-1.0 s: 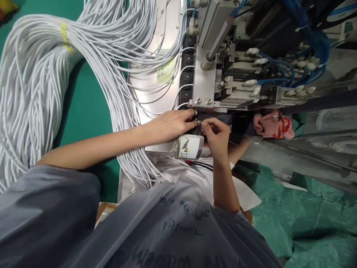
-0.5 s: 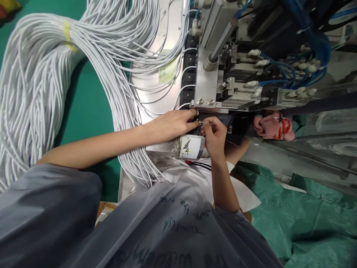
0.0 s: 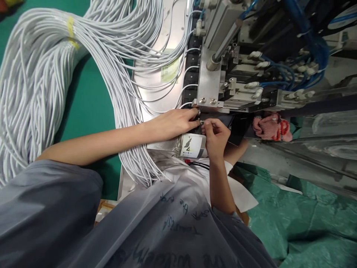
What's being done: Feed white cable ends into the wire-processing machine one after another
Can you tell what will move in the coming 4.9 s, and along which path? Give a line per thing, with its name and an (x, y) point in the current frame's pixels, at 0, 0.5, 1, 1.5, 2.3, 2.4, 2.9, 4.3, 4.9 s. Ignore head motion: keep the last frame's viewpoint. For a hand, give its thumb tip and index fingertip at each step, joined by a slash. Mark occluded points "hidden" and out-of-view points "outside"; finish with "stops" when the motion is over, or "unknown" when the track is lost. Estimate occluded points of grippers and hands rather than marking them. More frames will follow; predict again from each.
white cable: (201, 123) (200, 123) (196, 122) (186, 103) (183, 105) stops
white cable: hidden hidden hidden (151, 154) (207, 162) (206, 162) (208, 155) (204, 150) (205, 128)
left hand: (192, 124)/(196, 123) (191, 123)/(197, 122) (185, 121)/(183, 125) (178, 109)/(181, 109) (204, 164)/(203, 161) (206, 164)/(202, 164) (204, 157)/(202, 158) (201, 152)/(199, 154) (196, 133)/(194, 132)
right hand: (206, 120)/(203, 124) (206, 120)/(204, 124) (204, 116)/(203, 126) (156, 163)/(156, 159) (211, 165)/(211, 160) (221, 168)/(211, 158) (236, 160)/(214, 152) (209, 152)/(204, 153) (214, 132)/(205, 133)

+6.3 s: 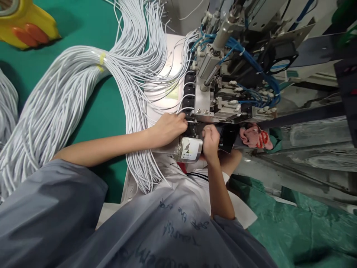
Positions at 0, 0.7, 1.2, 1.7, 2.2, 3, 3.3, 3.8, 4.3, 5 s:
white cable: (191, 123) (183, 115) stops
white cable: hidden (154, 165) (208, 165) (211, 157) (209, 155) (208, 157) (208, 159) (209, 155) (207, 152) (199, 129)
left hand: (177, 123)/(180, 125) (200, 157)/(193, 156) (206, 160)/(207, 156) (204, 153)/(202, 155) (203, 150)/(204, 153) (203, 153)/(204, 156) (204, 156)/(205, 160) (200, 153)/(207, 159) (197, 150)/(201, 151) (187, 129)/(191, 128)
right hand: (208, 128)/(205, 135) (158, 168)/(155, 170) (208, 163)/(209, 158) (219, 153)/(209, 150) (208, 153)/(208, 147) (219, 152)/(208, 151) (213, 152)/(206, 151) (209, 155)/(206, 155) (207, 151)/(203, 155) (204, 130)/(202, 131)

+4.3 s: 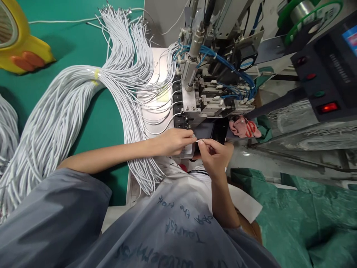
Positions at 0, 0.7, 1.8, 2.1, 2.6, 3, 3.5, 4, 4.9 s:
white cable: (197, 141) (191, 126) (192, 126) (191, 127) (192, 126) (186, 125) (179, 113) (176, 115) (176, 115)
white cable: hidden hidden hidden hidden hidden hidden (152, 158) (198, 135) (195, 135)
left hand: (190, 142)/(194, 143) (180, 127)/(183, 126) (181, 128)/(188, 125) (181, 128)/(188, 125) (181, 128)/(189, 125) (174, 126)/(173, 130) (169, 116)/(172, 119) (193, 135)/(198, 132) (192, 137)/(193, 140)
right hand: (199, 142)/(197, 146) (195, 125)/(194, 126) (192, 124)/(193, 128) (194, 123)/(192, 125) (193, 123)/(192, 128) (193, 121)/(194, 129) (153, 160)/(151, 162) (198, 135)/(199, 134) (197, 134)/(193, 139)

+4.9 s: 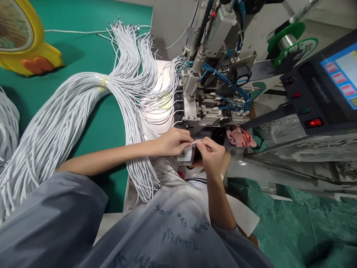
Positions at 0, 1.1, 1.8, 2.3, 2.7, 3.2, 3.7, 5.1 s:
white cable: (195, 142) (194, 138) (193, 139) (192, 133) (190, 134) (190, 134) (185, 133) (176, 122)
left hand: (192, 144)/(193, 147) (191, 141)/(191, 144) (188, 138)/(186, 140) (183, 134)/(184, 136) (181, 135)/(184, 135) (181, 135)/(187, 133) (172, 134)/(172, 137) (194, 145)/(196, 148)
right hand: (196, 141)/(193, 146) (197, 139)/(193, 143) (196, 139)/(195, 149) (198, 133)/(194, 137) (192, 132)/(192, 137) (192, 131)/(192, 137) (196, 130)/(195, 138) (198, 145)/(201, 142)

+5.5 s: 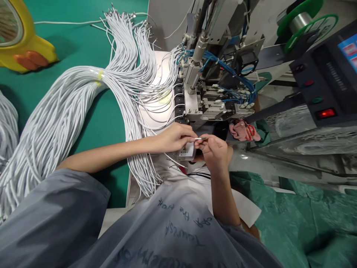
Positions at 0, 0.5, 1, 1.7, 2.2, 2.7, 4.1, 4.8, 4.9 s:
white cable: (197, 139) (197, 138) (196, 140) (193, 131) (191, 127) (191, 127) (178, 117) stops
left hand: (194, 138)/(198, 143) (193, 137)/(198, 141) (194, 143)/(194, 145) (185, 132)/(183, 136) (183, 130)/(188, 129) (182, 129)/(189, 128) (197, 138)/(199, 142) stops
right hand: (207, 137)/(201, 138) (199, 139)/(197, 142) (199, 138)/(195, 142) (199, 132)/(194, 134) (194, 126)/(194, 132) (194, 125)/(194, 132) (209, 138)/(203, 138) (201, 137)/(197, 134) (202, 137)/(197, 134)

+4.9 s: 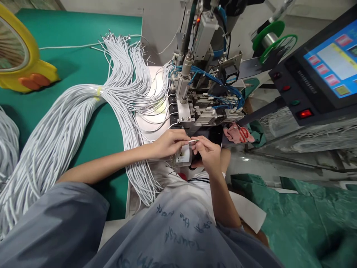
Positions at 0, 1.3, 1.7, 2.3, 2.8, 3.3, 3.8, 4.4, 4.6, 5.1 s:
white cable: (192, 141) (191, 142) (190, 140) (186, 133) (186, 134) (187, 134) (182, 134) (178, 122) (171, 124) (171, 124)
white cable: hidden hidden hidden hidden hidden hidden hidden (156, 161) (185, 154) (192, 146)
left hand: (190, 142)/(193, 145) (186, 143)/(186, 145) (187, 144)/(188, 145) (178, 137)/(185, 133) (179, 137)/(185, 133) (178, 136)/(184, 133) (169, 135)/(170, 138) (179, 134)/(178, 135) (194, 158)/(194, 152) (191, 146)/(191, 150)
right hand: (195, 142)/(190, 140) (192, 143)/(190, 149) (193, 139)/(191, 144) (188, 132)/(189, 138) (189, 131)/(189, 138) (188, 130)/(189, 137) (192, 130)/(193, 139) (158, 168)/(155, 171) (181, 160)/(181, 161) (197, 144)/(193, 144)

